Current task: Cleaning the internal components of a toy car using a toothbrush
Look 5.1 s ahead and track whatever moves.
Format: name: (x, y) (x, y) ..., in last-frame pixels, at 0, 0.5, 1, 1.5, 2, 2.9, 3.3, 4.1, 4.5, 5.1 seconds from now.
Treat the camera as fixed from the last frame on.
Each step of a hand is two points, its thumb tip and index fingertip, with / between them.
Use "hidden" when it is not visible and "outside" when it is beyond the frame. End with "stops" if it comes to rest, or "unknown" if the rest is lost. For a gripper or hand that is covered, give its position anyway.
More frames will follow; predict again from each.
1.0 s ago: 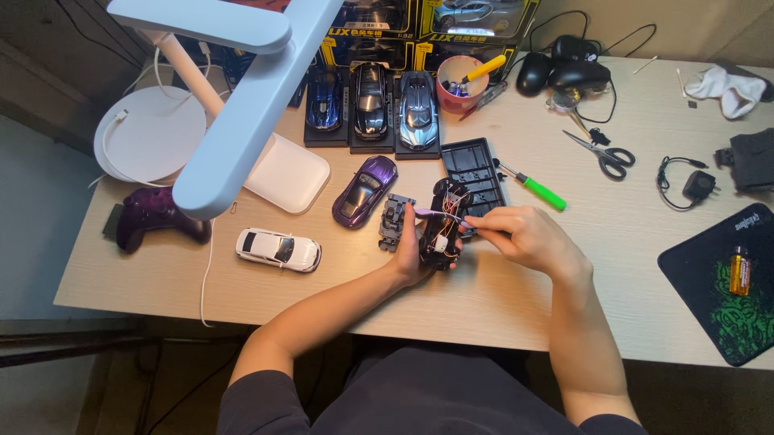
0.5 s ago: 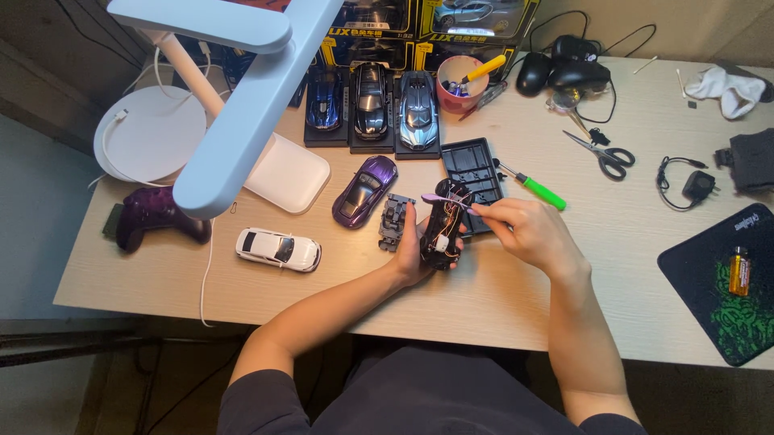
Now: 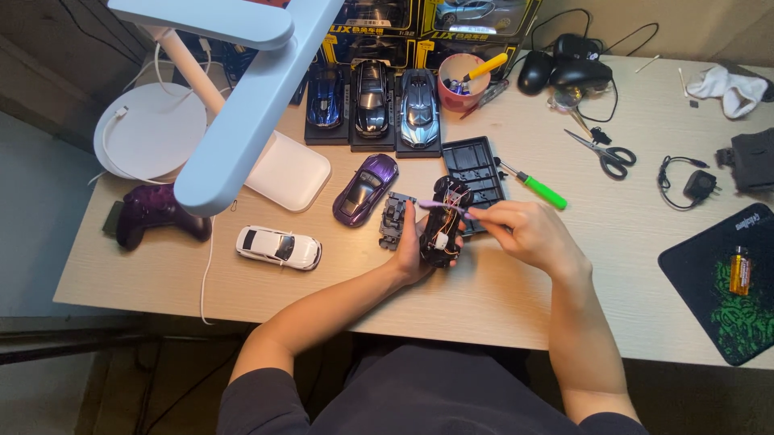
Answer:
purple toothbrush: (460, 210) (457, 214) (458, 218) (457, 217) (459, 216) (470, 191) (461, 211) (457, 220) (457, 220) (461, 207)
right hand: (481, 220)/(470, 218) (480, 225)/(468, 220) (481, 230)/(471, 228) (479, 230)/(470, 226) (481, 227)/(471, 226) (491, 208)/(479, 199) (483, 223)/(473, 220) (478, 230)/(470, 229) (478, 230)/(470, 228) (482, 220)/(472, 216)

